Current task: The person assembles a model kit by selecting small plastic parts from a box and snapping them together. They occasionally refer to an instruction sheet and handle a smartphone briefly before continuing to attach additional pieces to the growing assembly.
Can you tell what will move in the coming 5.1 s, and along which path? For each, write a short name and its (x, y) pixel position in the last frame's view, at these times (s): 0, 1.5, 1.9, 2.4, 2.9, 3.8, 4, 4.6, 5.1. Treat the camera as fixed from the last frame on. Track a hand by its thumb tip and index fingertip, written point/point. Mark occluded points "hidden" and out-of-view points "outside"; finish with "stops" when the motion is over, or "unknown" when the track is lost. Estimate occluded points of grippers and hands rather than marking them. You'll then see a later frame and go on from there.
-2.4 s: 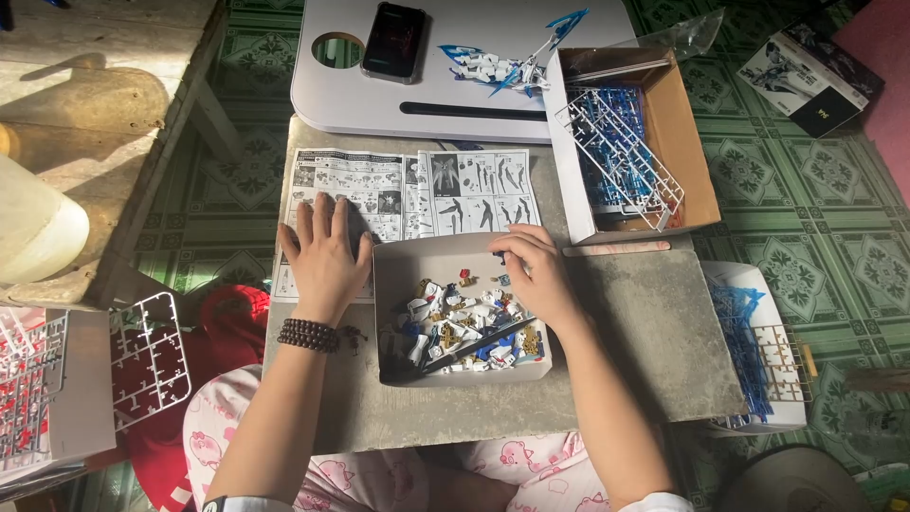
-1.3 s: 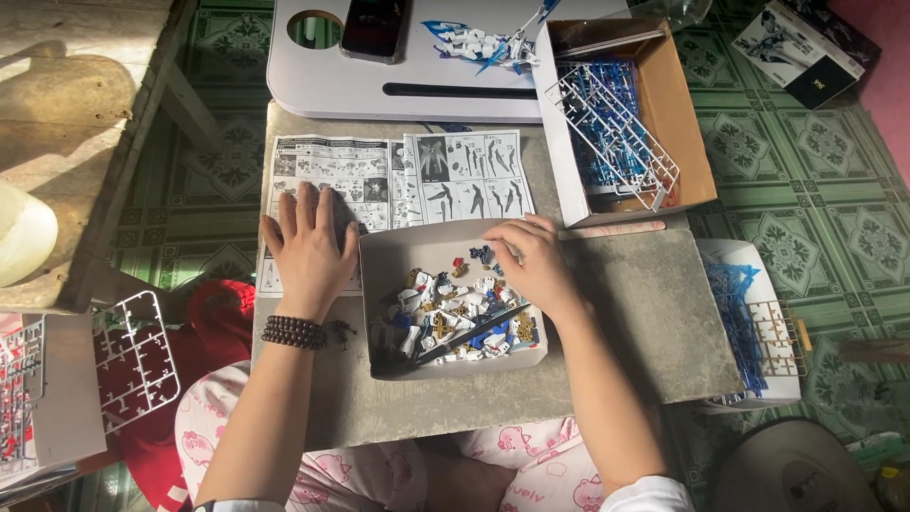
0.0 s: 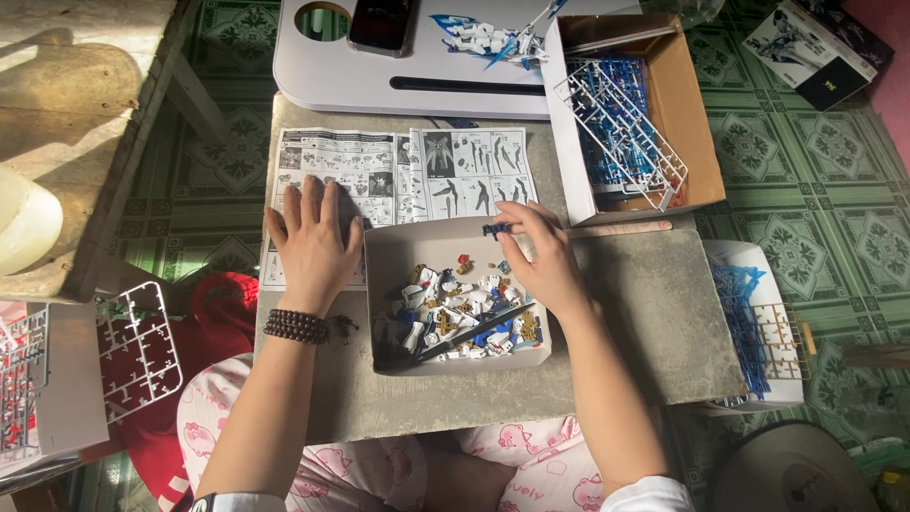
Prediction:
dark blue model part assembly: (496, 229) (505, 224) (511, 208) (519, 211) (515, 214) (509, 219) (504, 220) (505, 236) (490, 249)
left hand: (358, 221)/(331, 184) (463, 329)/(465, 332) (424, 250)/(430, 247) (405, 249)/(429, 207) (410, 276)/(406, 279) (392, 315)/(399, 307) (391, 314)/(398, 312) (456, 266)/(459, 260) (456, 253)/(454, 241)
right hand: (505, 237)/(498, 207) (501, 229)/(497, 216) (504, 218)/(504, 195) (526, 217)/(518, 205) (519, 222)/(516, 206) (502, 225)/(502, 210) (501, 227)/(499, 212) (502, 241)/(497, 227) (486, 260)/(485, 242)

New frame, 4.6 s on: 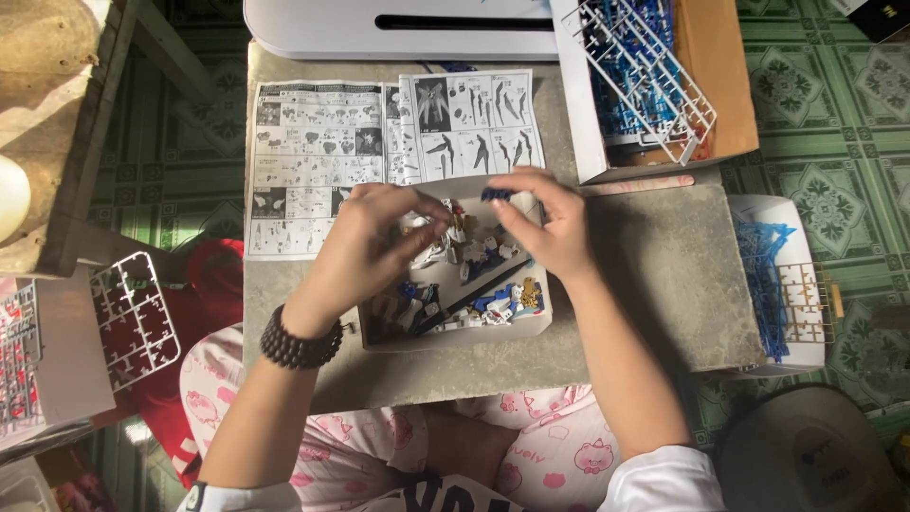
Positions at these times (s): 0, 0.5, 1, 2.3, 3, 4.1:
dark blue model part assembly: (498, 193) (481, 209) (483, 208) (479, 218) (470, 224) (469, 227)
small gold plastic piece: (451, 220) (446, 203) (453, 210) (460, 217) (456, 217) (461, 227)
left hand: (441, 229)/(444, 223) (442, 215)/(441, 201) (445, 217)/(448, 205) (451, 223)/(453, 218) (453, 223)/(450, 219) (462, 231)/(457, 226)
right hand: (495, 199)/(489, 183) (477, 221)/(475, 201) (478, 220)/(477, 200) (472, 230)/(469, 207) (466, 233)/(465, 213) (475, 232)/(467, 223)

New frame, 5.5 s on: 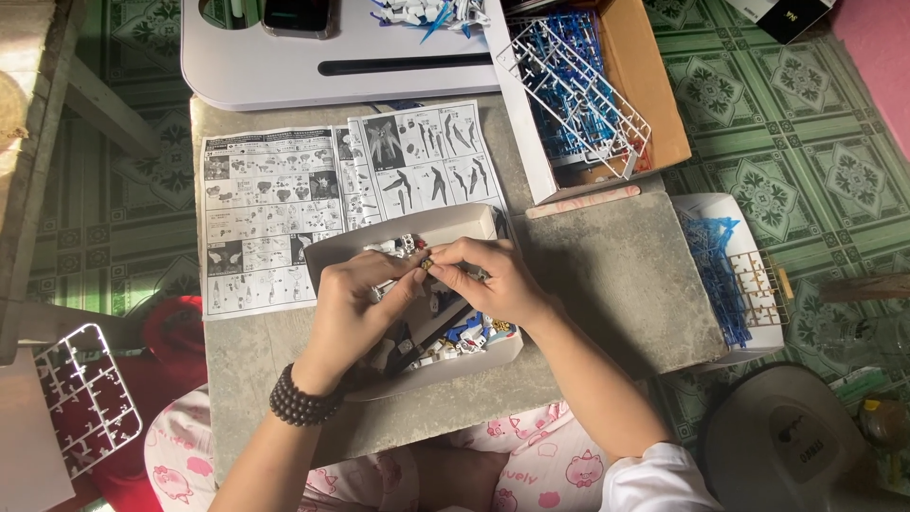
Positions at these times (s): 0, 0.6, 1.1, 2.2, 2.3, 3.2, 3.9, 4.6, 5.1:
small gold plastic piece: (425, 265) (424, 262) (420, 265) (415, 258) (414, 257) (410, 257) (413, 252) (417, 257) (406, 251)
left hand: (420, 275)/(422, 271) (420, 270)/(418, 260) (421, 272)/(414, 266) (418, 267)/(414, 260) (416, 267)/(410, 261) (418, 273)/(414, 260) (412, 262)/(413, 259) (415, 261)/(418, 257) (402, 252)/(406, 253)
right hand: (439, 264)/(436, 268) (434, 263)/(429, 258) (432, 269)/(433, 263) (431, 267)/(419, 248) (431, 270)/(418, 249) (430, 270)/(419, 248) (434, 261)/(420, 244) (432, 265)/(422, 253) (425, 266)/(415, 246)

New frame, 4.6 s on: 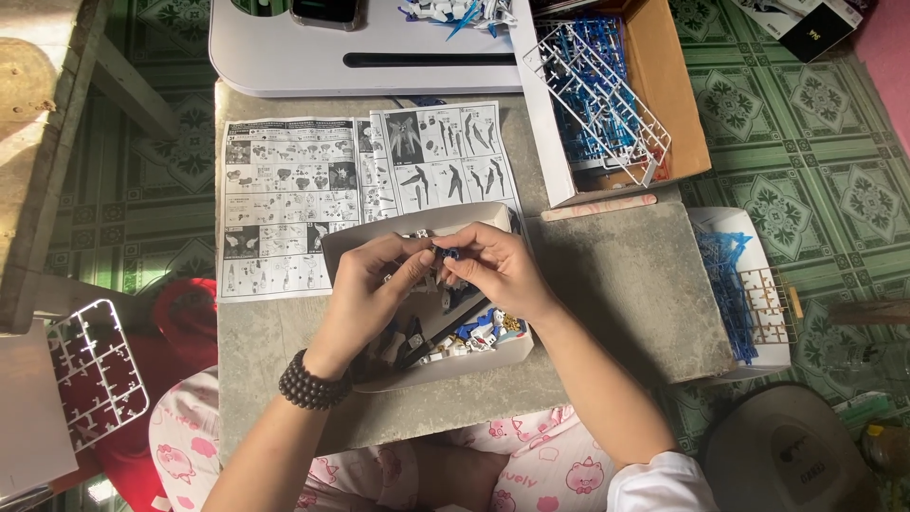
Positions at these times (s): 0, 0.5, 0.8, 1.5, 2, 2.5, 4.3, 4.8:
dark blue model part assembly: (448, 255) (439, 250) (440, 252) (440, 251) (452, 238) (459, 233) (535, 190) (514, 178)
left hand: (433, 256)/(435, 253) (420, 246)/(423, 248) (420, 250)/(423, 250) (423, 252)/(424, 250) (423, 251)/(428, 255) (429, 258)/(429, 260) (546, 338)/(585, 330) unknown
right hand: (447, 262)/(438, 248) (440, 262)/(431, 241) (441, 263)/(429, 243) (443, 262)/(431, 243) (454, 247)/(444, 230) (463, 239)/(449, 224) (533, 196)/(522, 173) (509, 183)/(503, 165)

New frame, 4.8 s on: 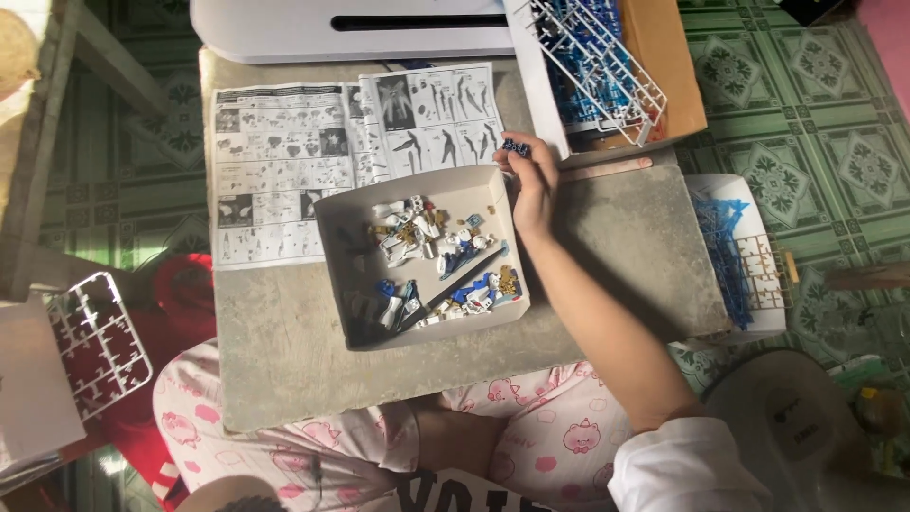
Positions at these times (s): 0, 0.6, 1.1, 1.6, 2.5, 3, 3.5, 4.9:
dark blue model part assembly: (516, 148) (524, 150) (522, 151) (521, 158) (516, 152) (513, 155) (511, 157) (501, 158)
right hand: (511, 153)/(505, 133) (519, 151)/(513, 133) (520, 162)/(511, 142) (517, 168)/(509, 149) (513, 161)/(503, 142) (509, 160)/(499, 146) (508, 161)/(497, 148) (500, 169)/(488, 151)

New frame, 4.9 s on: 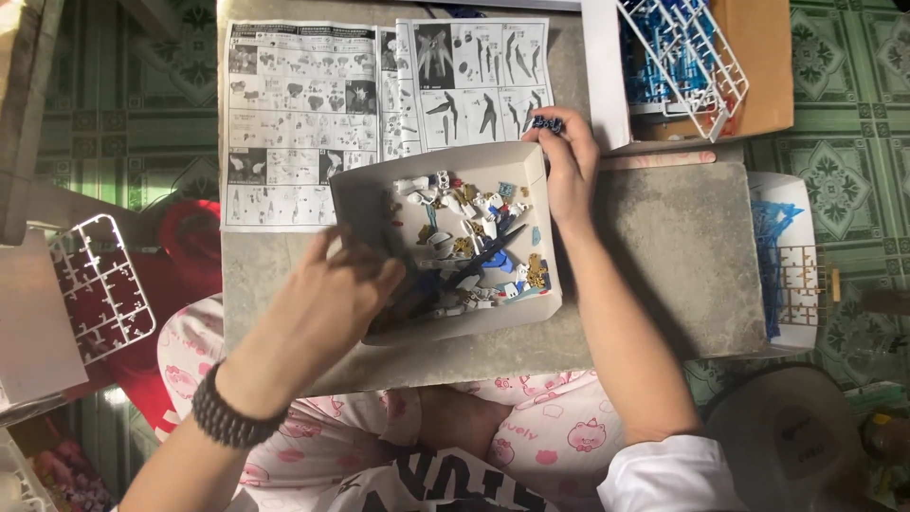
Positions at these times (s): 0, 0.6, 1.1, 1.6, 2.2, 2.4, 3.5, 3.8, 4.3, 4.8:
dark blue model part assembly: (547, 124) (544, 126) (543, 127) (545, 124) (552, 121) (551, 122) (557, 119) (558, 118) (495, 212) (465, 162)
tiny dark plastic piece: hidden hidden hidden hidden hidden hidden hidden hidden (446, 213) (448, 168)
left hand: (375, 291)/(390, 271) (368, 309)/(384, 301) (368, 303)/(383, 293) (397, 276)/(400, 263) (394, 267)/(388, 268) (402, 257)/(402, 258) (394, 274)/(394, 274) (401, 260)/(398, 271) (440, 230)/(438, 222) (457, 167)/(454, 174)
right hand: (544, 137)/(534, 113) (542, 139)/(532, 116) (542, 139)/(531, 119) (544, 138)/(532, 115) (548, 127)/(539, 110) (547, 127)/(536, 112) (553, 135)/(547, 106) (550, 125)/(544, 106) (498, 226)/(479, 209) (464, 180)/(455, 142)

